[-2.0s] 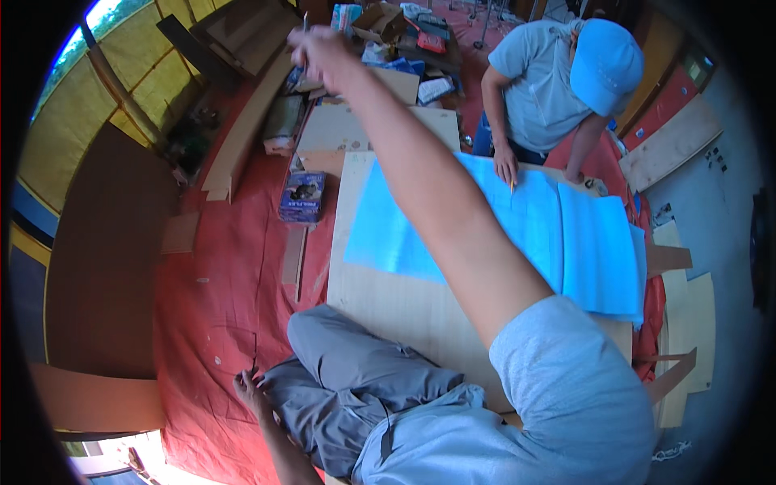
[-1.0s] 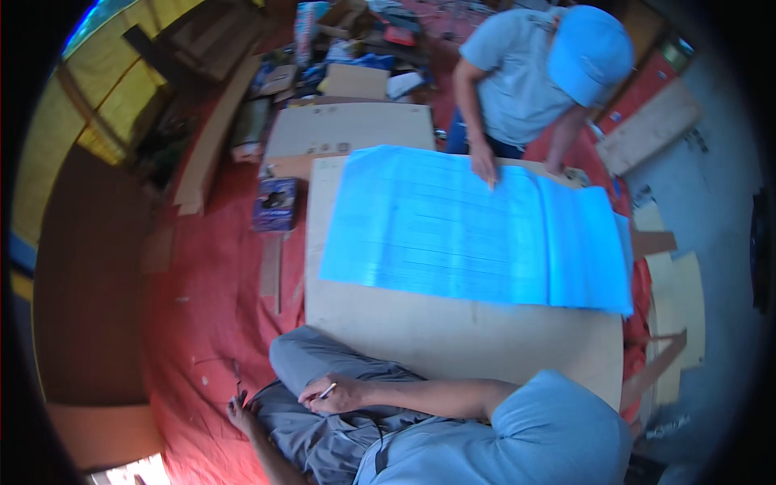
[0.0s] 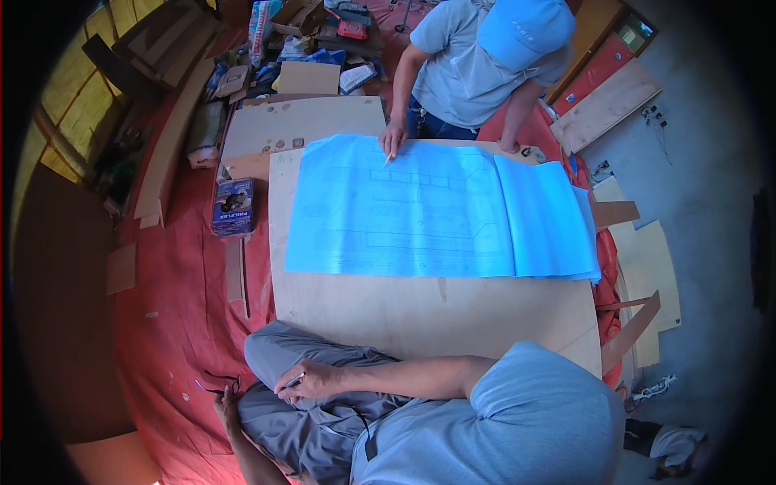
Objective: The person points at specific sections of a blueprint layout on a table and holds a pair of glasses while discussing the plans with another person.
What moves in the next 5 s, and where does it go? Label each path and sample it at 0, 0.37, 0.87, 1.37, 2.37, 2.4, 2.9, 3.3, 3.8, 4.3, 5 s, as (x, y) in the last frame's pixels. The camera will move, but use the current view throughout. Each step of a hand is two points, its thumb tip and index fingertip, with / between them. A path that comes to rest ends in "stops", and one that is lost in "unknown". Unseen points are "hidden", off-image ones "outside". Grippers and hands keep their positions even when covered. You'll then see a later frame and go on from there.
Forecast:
right hand: (283, 397)/(281, 397) (280, 393)/(278, 392) (279, 389)/(274, 388) (280, 391)/(274, 387) (279, 391)/(275, 387) (279, 391)/(275, 387) (280, 391)/(277, 387) (282, 389)/(279, 385) (282, 390)/(276, 388) (285, 387)/(276, 382) (286, 384)/(280, 379)

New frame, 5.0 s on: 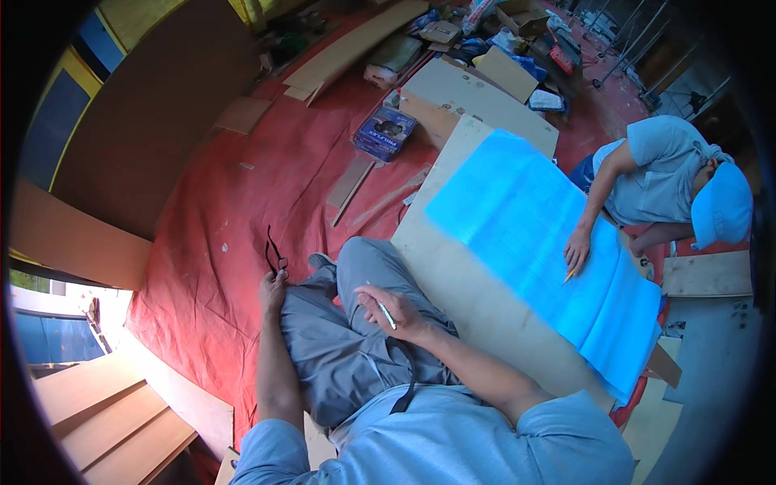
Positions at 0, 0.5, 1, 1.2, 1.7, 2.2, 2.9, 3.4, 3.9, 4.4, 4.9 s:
silver pen: (386, 314) (383, 313) (377, 309) (374, 310) (370, 310) (368, 307) (377, 315) (373, 315) (384, 310) (379, 308) (370, 307)
left hand: (284, 269)/(284, 278) (281, 270)/(280, 277) (280, 273)/(280, 279) (277, 274)/(277, 280) (271, 270)/(266, 269) (278, 270)/(276, 277) (285, 262)/(287, 273) (273, 267)/(278, 279) stops
right hand: (367, 301)/(363, 293) (362, 302)/(359, 294) (362, 302)/(357, 290) (358, 302)/(354, 291) (351, 303)/(344, 289) (357, 301)/(347, 286) (362, 306)/(357, 296) (354, 304)/(349, 295) (358, 306)/(353, 292) stops

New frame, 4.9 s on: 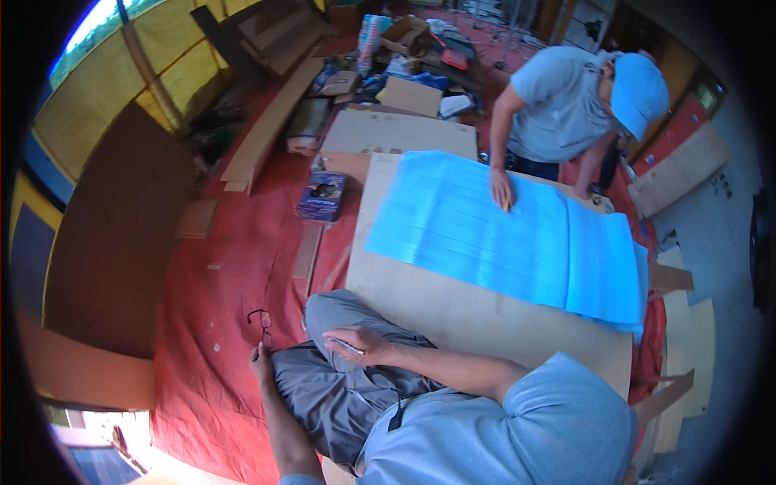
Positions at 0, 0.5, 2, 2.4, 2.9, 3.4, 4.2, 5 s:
dark-framed eyeglasses: (266, 330) (270, 336) (277, 334) (276, 336) (271, 339) (280, 340) (277, 341) (275, 334)
silver pen: (348, 347) (351, 347) (331, 344) (332, 342) (332, 337) (333, 336) (330, 338) (338, 309)
right hand: (336, 345)/(332, 335) (335, 347)/(331, 337) (323, 340)/(315, 332) (320, 337)/(314, 330) (319, 332)/(314, 326) (321, 330)/(316, 324) (318, 332)/(314, 327) (321, 302)/(315, 294)

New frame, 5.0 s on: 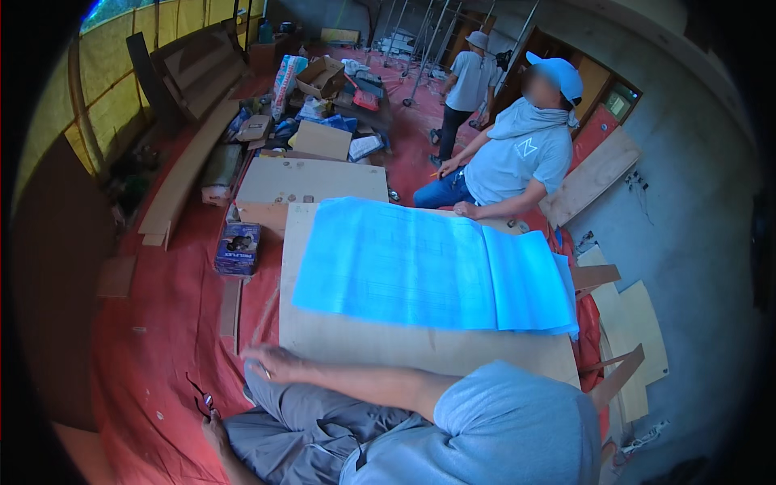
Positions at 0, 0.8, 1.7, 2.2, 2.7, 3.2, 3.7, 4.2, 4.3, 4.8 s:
silver pen: (264, 370) (263, 419) (261, 408) (259, 409) (256, 409) (257, 406) (257, 405) (256, 407) stops
right hand: (245, 365)/(238, 357) (257, 415)/(249, 406) (242, 408)/(237, 392) (241, 408)/(239, 393) (241, 409)/(239, 394) (240, 403)/(233, 384) (240, 403)/(233, 384) (239, 403)/(232, 385) (239, 401)/(234, 383) (242, 404)/(237, 394)

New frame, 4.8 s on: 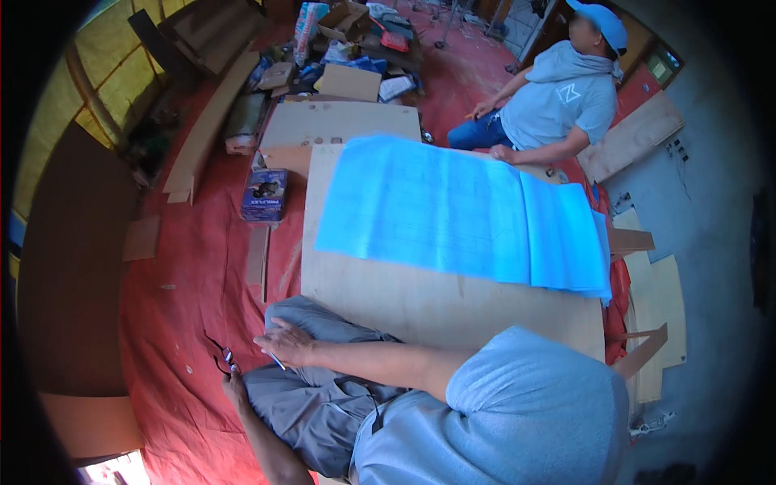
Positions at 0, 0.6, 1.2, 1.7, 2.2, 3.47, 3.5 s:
right hand: (266, 354)/(261, 343) (265, 347)/(267, 343) (262, 352)/(264, 343) (263, 350)/(264, 343) (265, 340)/(263, 334) stops

